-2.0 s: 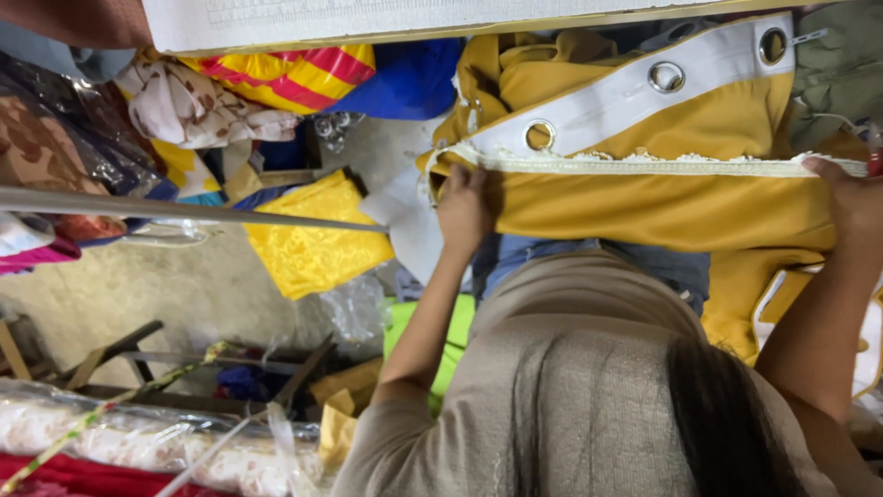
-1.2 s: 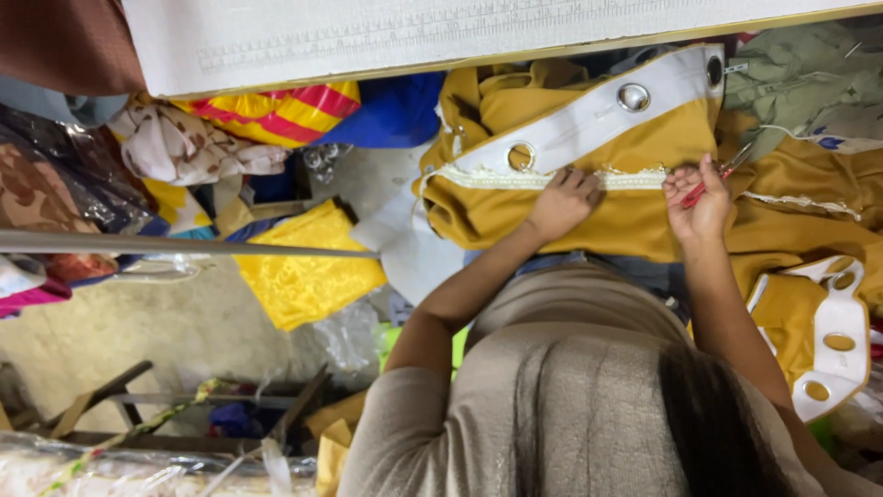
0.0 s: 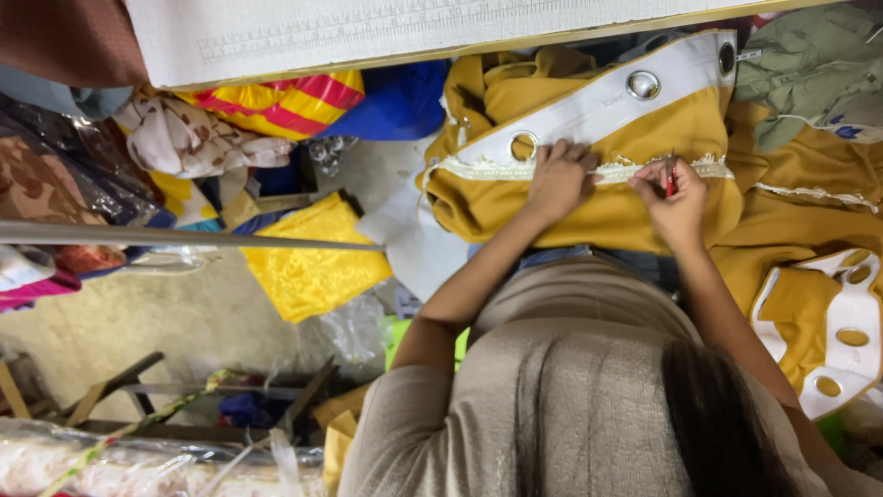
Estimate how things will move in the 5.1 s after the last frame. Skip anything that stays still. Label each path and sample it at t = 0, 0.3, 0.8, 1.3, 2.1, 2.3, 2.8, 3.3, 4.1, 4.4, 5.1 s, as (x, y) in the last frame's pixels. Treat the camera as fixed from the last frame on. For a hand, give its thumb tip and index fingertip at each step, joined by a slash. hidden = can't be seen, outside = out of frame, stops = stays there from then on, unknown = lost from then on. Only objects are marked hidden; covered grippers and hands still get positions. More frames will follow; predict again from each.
mustard yellow curtain with white grommet band: (607, 177) (603, 178) (603, 179) (607, 176) (602, 165) (600, 163) (598, 169) (600, 169) (600, 158) stops
red-handled thread snips: (671, 177) (624, 206) (668, 180) (740, 160) (677, 182) (677, 176) (732, 176) (732, 187) (719, 190) (681, 191) (692, 184)
left hand: (602, 178)/(597, 167) (603, 164)/(602, 169) (600, 165)/(600, 165) (601, 158)/(591, 167) (654, 192)/(661, 173) (657, 185)/(658, 165) (662, 181)/(675, 154) (664, 182)/(675, 171) (652, 189)/(655, 182) stops
right hand: (630, 178)/(657, 187) (599, 186)/(629, 206) (620, 173)/(660, 191) (688, 147)/(726, 167) (673, 185)/(691, 175) (670, 185)/(692, 173) (702, 181)/(715, 178) (699, 184)/(720, 195) (676, 176)/(712, 198) (673, 180)/(664, 178) (671, 173)/(684, 190)

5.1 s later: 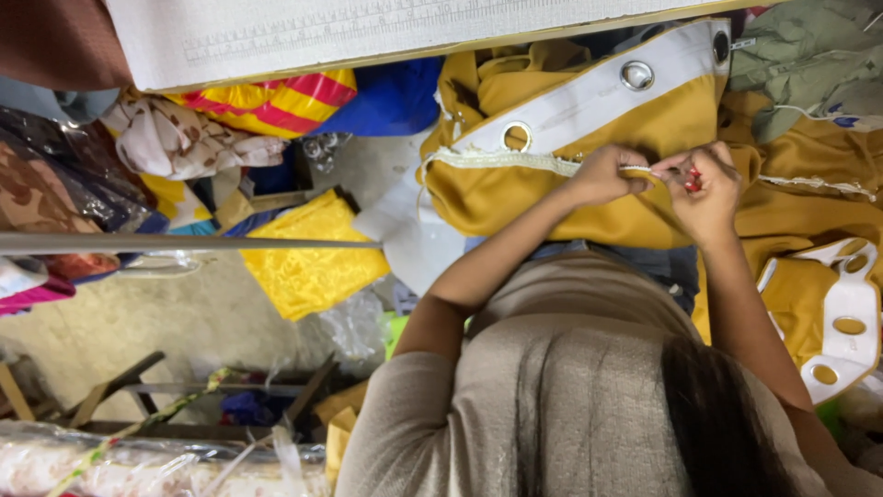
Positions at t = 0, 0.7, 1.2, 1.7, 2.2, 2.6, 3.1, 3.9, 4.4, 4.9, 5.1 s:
red-handled thread snips: (690, 179) (735, 181) (701, 183) (702, 183) (697, 181) (698, 180) (689, 169) (696, 169) (713, 169) (693, 174) (693, 174)
left hand: (649, 187)/(654, 181) (658, 187)/(653, 186) (655, 188)/(656, 185) (653, 191)/(657, 187) (654, 192)/(656, 189) (654, 193)/(657, 189) (660, 182)/(662, 172) (666, 171)/(667, 159) (655, 167)/(658, 163) stops
right hand: (669, 168)/(682, 185) (709, 178)/(722, 175) (671, 182)/(697, 182) (673, 184)/(701, 186) (669, 183)/(696, 185) (667, 184)/(698, 182) (666, 159)/(673, 162) (684, 155)/(683, 160) (692, 169)/(709, 165) (667, 172)/(687, 170) (667, 173)/(685, 170)

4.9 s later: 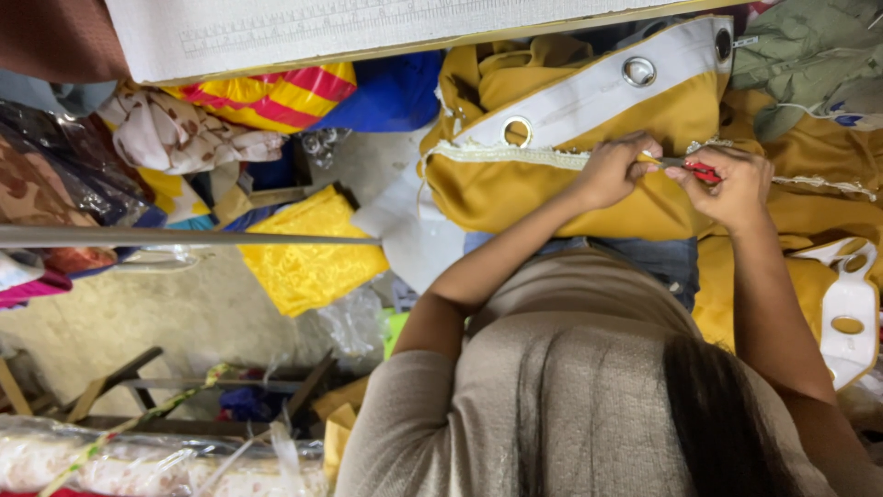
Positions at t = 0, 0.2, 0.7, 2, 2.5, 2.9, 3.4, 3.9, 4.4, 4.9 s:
mustard yellow curtain with white grommet band: (586, 152) (587, 152) (588, 152) (638, 155) (599, 242) (631, 197) (611, 189) (625, 190) stops
red-handled thread snips: (694, 168) (693, 168) (700, 172) hidden hidden hidden (686, 189) (681, 171) (677, 171) (689, 164)
left hand: (653, 164)/(658, 157) (652, 164)/(659, 157) (652, 164)/(659, 157) (444, 166)/(424, 151) (293, 296)/(304, 271) (378, 167)/(370, 171) (560, 215)/(567, 205) (634, 170)/(636, 157) (634, 161)/(638, 160) (651, 161)/(655, 160)

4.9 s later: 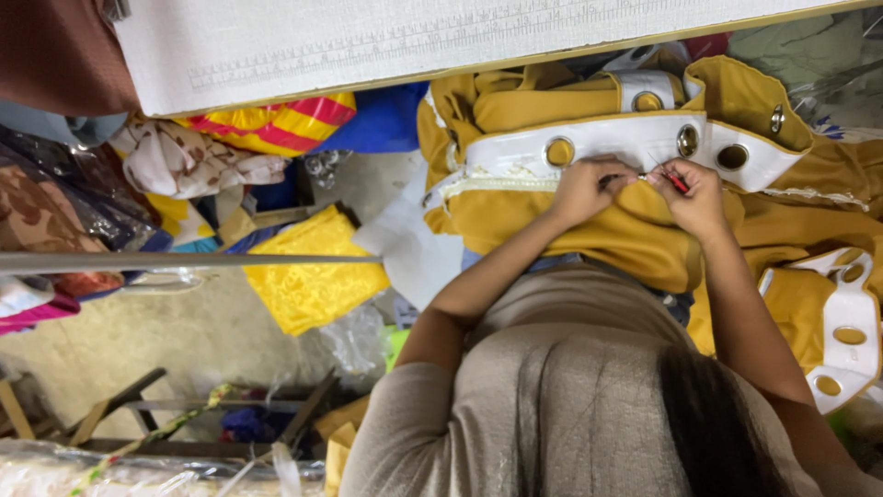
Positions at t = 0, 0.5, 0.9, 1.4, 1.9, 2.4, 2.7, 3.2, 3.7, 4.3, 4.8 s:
red-handled thread snips: (675, 179) (674, 175) (671, 172) (674, 169) (676, 163) (676, 156) (678, 160) (683, 159) (688, 169) (657, 178) (673, 172)
left hand: (637, 177)/(640, 177) (628, 165)/(628, 167) (626, 173)/(640, 170) (620, 169)/(626, 176) (544, 116)/(552, 118) (634, 163)/(643, 155) (627, 179)/(656, 170) (603, 176)/(626, 163) (597, 160)/(613, 155) (602, 160)/(618, 155) (526, 125)/(523, 122)
right hand: (649, 178)/(650, 178) (649, 174)/(651, 177) (648, 172)/(653, 176) (650, 172)/(655, 175) (651, 163)/(657, 165) (660, 165)/(657, 155) (658, 172)/(663, 157) (660, 168)/(668, 158) (664, 157)/(679, 161) (633, 169)/(652, 171) (631, 167)/(659, 173)

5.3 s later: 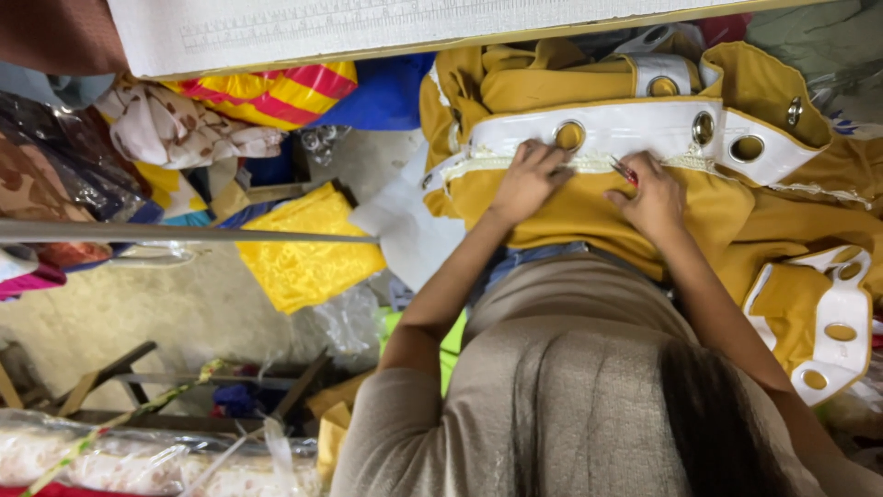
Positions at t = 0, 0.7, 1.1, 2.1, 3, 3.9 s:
red-handled thread snips: (626, 171) (644, 175) (637, 165) (609, 146) (606, 156) hidden
left hand: (565, 178)/(569, 175) (561, 162)/(569, 158) (531, 138)/(533, 137) (576, 118)/(568, 114) (577, 112)/(565, 110) (580, 134)/(574, 127)
right hand: (606, 196)/(622, 167) (613, 177)/(628, 160) (621, 179)/(642, 168) (605, 148)/(616, 160) (585, 148)/(601, 154) (646, 123)/(633, 141)

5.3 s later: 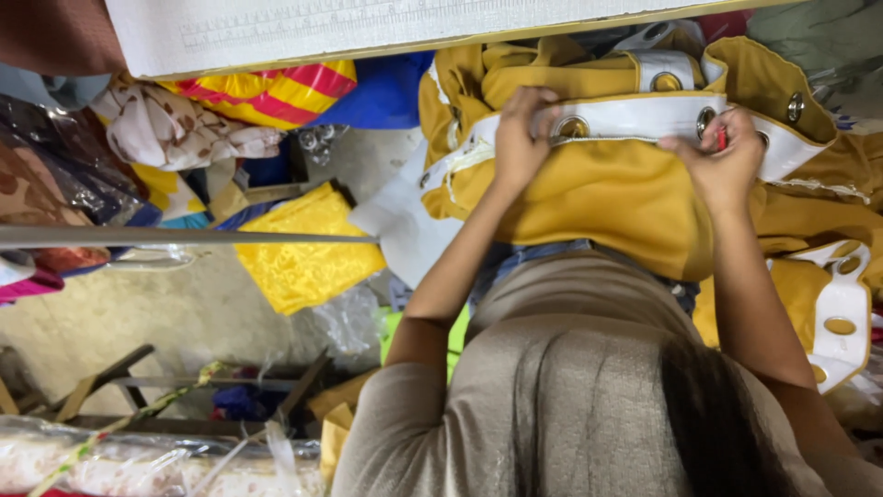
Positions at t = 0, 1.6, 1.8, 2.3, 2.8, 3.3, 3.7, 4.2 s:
mustard yellow curtain with white grommet band: (604, 173) (644, 174) (639, 181) (581, 303) (588, 168) (587, 177) stops
red-handled thread snips: (720, 138) hidden hidden hidden (749, 175) (726, 219) (666, 205) (657, 148)
left hand: (559, 108)/(553, 103) (412, 204)/(397, 195) (357, 210)/(345, 201) (210, 294)/(189, 280) (441, 152)/(420, 126) (499, 237)/(534, 208) (522, 225)/(519, 222) (545, 195)/(546, 181)

